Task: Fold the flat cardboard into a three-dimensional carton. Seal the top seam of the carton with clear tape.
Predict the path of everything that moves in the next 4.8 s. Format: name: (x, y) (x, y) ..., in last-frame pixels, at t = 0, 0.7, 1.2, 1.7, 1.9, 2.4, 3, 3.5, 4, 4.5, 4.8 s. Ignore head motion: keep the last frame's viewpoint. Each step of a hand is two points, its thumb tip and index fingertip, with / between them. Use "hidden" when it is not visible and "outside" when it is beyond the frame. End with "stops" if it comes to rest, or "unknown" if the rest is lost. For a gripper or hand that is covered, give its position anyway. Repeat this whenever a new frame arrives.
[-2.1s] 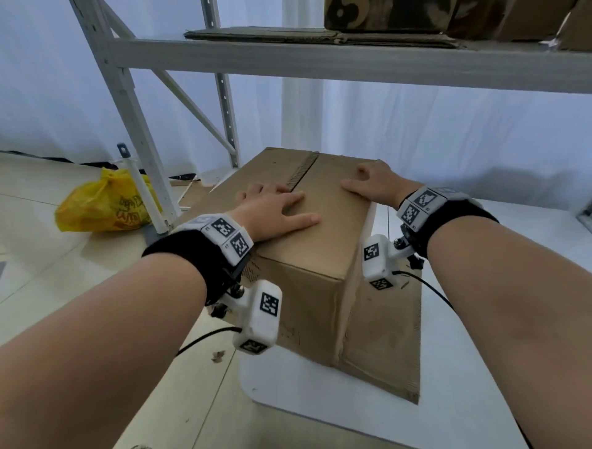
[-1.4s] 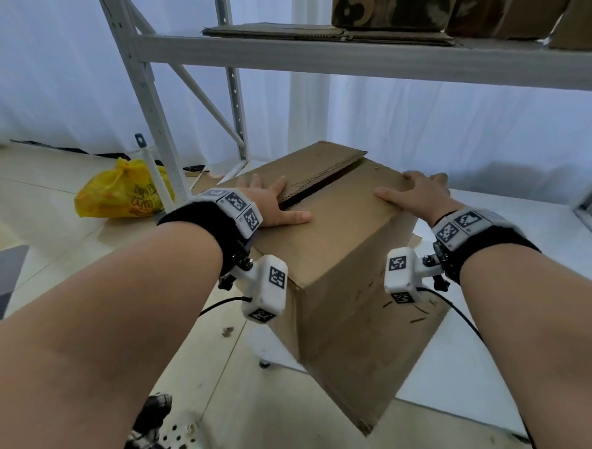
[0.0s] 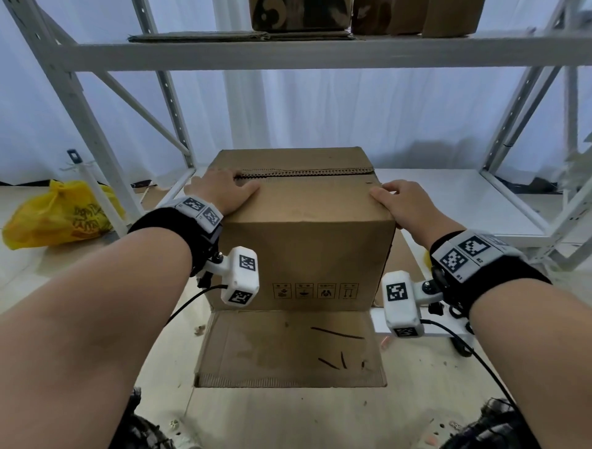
brown cardboard carton: (298, 236) (293, 249) (298, 234) stops
yellowish clear tape roll: hidden (465, 261) (467, 258) (455, 256) (466, 232) (467, 125) (296, 138) (289, 155) (289, 150) (332, 142) (336, 170)
left hand: (260, 183)/(240, 174) (378, 176)/(359, 161) (450, 266)/(459, 249) (445, 264)/(447, 258) (462, 240)/(459, 236) (460, 129)/(445, 123) (316, 105)/(311, 90) (294, 100)/(297, 106) (286, 86)/(288, 87) (271, 166)/(249, 130) (266, 187)/(237, 161)
right hand: (371, 183)/(373, 187) (459, 213)/(456, 216) (486, 293)/(498, 308) (479, 296)/(476, 272) (481, 256)/(484, 219) (480, 128)/(483, 116) (315, 95)/(309, 97) (308, 93)/(320, 67) (284, 109)/(289, 101) (316, 117)/(321, 115) (313, 153)/(317, 153)

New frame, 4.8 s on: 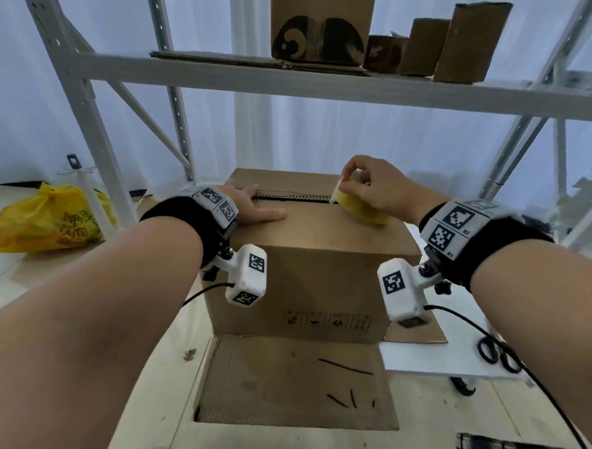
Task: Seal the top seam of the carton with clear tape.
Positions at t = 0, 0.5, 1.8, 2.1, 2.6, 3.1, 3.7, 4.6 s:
brown cardboard carton: (310, 264) (324, 281) stops
yellowish clear tape roll: (361, 202) (365, 198) (286, 203) (285, 200) (275, 194) (301, 196) (280, 204) (266, 211)
left hand: (284, 212)/(254, 183) (296, 227)/(262, 211) (245, 186)/(243, 195) (239, 202)/(239, 210) (230, 200)/(230, 210) (227, 206)/(221, 213) (207, 221)/(212, 221) (198, 221)/(193, 237)
right hand: (338, 182)/(341, 183) (350, 161)/(348, 166) (238, 171)/(247, 177) (247, 165)/(256, 156) (251, 149)/(280, 168) (254, 174)/(284, 169) (249, 177)/(248, 180) (240, 192)/(245, 192)

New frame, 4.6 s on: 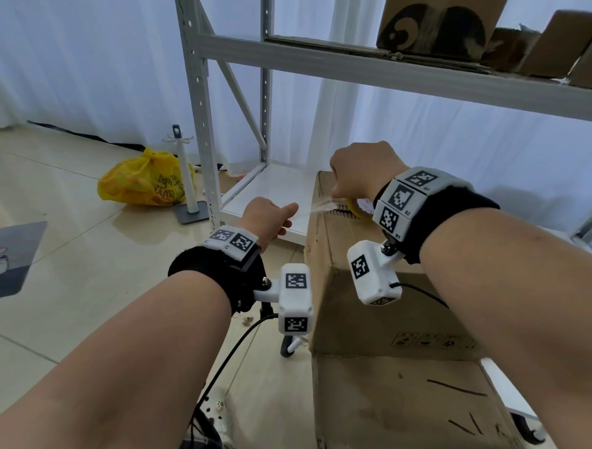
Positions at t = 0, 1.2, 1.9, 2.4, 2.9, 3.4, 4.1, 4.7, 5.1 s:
yellowish clear tape roll: (363, 204) (367, 207) (369, 206) (367, 209) (371, 205) (373, 201) (383, 185) (379, 175) (415, 188)
left hand: (295, 202)/(287, 216) (306, 205)/(290, 222) (320, 212)/(286, 232) (321, 209)/(286, 226) (316, 188)/(325, 206) (343, 219)/(343, 226) (346, 215)/(334, 190) (363, 223)/(337, 187) (365, 226)/(343, 192)
right hand: (340, 181)/(346, 181) (321, 204)/(351, 183) (321, 209)/(347, 185) (320, 210)/(348, 186) (334, 174)/(341, 174) (347, 172)/(344, 168) (369, 151)/(403, 151) (354, 155)/(387, 133) (395, 170)/(421, 145)

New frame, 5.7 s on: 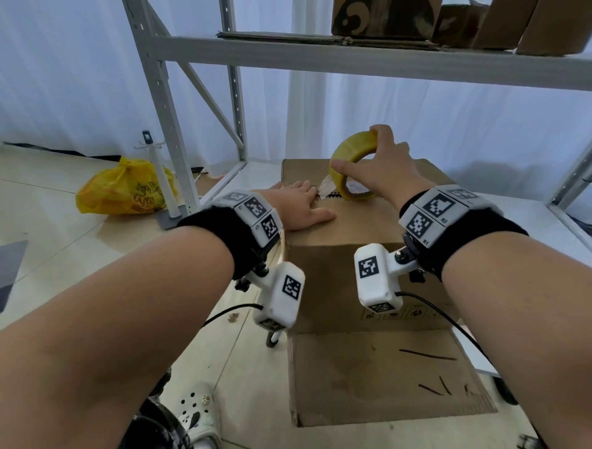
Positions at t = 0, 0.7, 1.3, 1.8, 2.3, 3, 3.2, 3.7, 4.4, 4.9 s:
brown cardboard carton: (370, 259) (371, 258) (357, 262) (357, 265) (356, 265) (356, 269) (353, 269) (359, 269) (360, 265) (361, 264)
yellowish clear tape roll: (357, 167) (364, 161) (345, 162) (329, 169) (320, 126) (363, 168) (366, 169) (359, 170) (368, 165) (372, 156)
left hand: (332, 213)/(313, 186) (333, 209)/(296, 181) (310, 209)/(286, 179) (302, 204)/(286, 185) (298, 199)/(280, 170) (316, 203)/(289, 179) (323, 211)/(302, 181) (326, 210)/(312, 192) (321, 207)/(304, 184) (322, 208)/(308, 183)
right hand: (332, 161)/(371, 129) (359, 160)/(390, 137) (378, 198)/(421, 201) (296, 144)/(328, 125) (298, 128)/(331, 88) (335, 166)/(372, 128) (343, 164)/(379, 133) (334, 168)/(368, 135) (351, 149)/(394, 141) (356, 137)/(401, 128)

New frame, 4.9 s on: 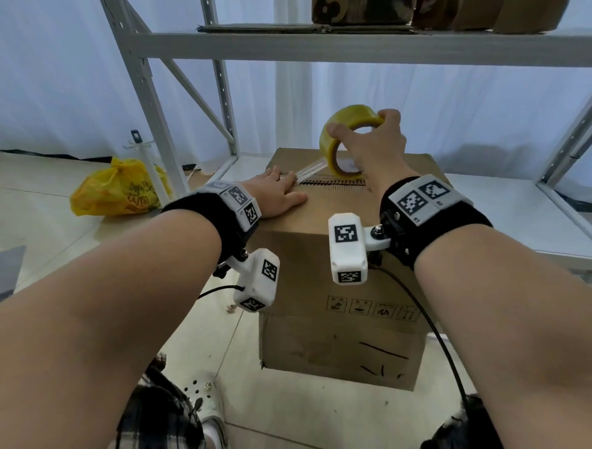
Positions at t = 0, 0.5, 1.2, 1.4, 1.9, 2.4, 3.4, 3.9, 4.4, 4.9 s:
yellowish clear tape roll: (352, 143) (362, 156) (357, 155) (358, 155) (364, 155) (362, 155) (367, 135) (392, 154) (369, 151) (358, 158)
left hand: (305, 195)/(292, 172) (330, 194)/(318, 177) (308, 192)/(282, 173) (317, 194)/(299, 175) (305, 189)/(286, 173) (317, 190)/(304, 177) (309, 191)/(305, 171) (312, 191)/(302, 171) (318, 194)/(303, 172) (345, 198)/(336, 180)
right hand: (332, 124)/(377, 113) (344, 138)/(383, 124) (339, 147)/(377, 124) (335, 147)/(374, 124) (343, 142)/(385, 123) (341, 142)/(384, 124) (341, 128)/(387, 97) (365, 150)/(410, 115) (358, 125)/(396, 128) (343, 145)/(368, 120)

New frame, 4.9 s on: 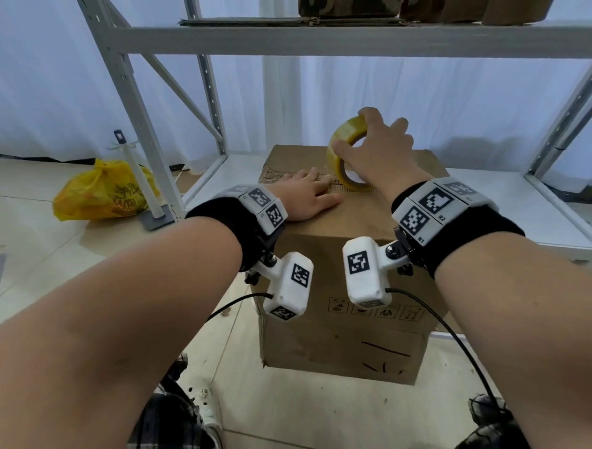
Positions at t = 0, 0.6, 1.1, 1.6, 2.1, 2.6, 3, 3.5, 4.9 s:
yellowish clear tape roll: (352, 155) (379, 151) (364, 149) (362, 151) (375, 154) (369, 156) (368, 158) (373, 156) (381, 144)
left hand: (339, 196)/(329, 178) (312, 191)/(285, 173) (299, 186)/(265, 165) (298, 189)/(280, 166) (306, 190)/(279, 166) (315, 192)/(299, 171) (338, 193)/(318, 183) (314, 181)/(293, 198) (325, 191)/(315, 174)
right hand: (336, 142)/(361, 116) (381, 140)/(398, 123) (379, 157)/(404, 146) (346, 117)/(374, 118) (350, 145)/(381, 115) (343, 149)/(373, 117) (350, 138)/(370, 119) (355, 139)/(373, 116) (356, 133)/(405, 106)

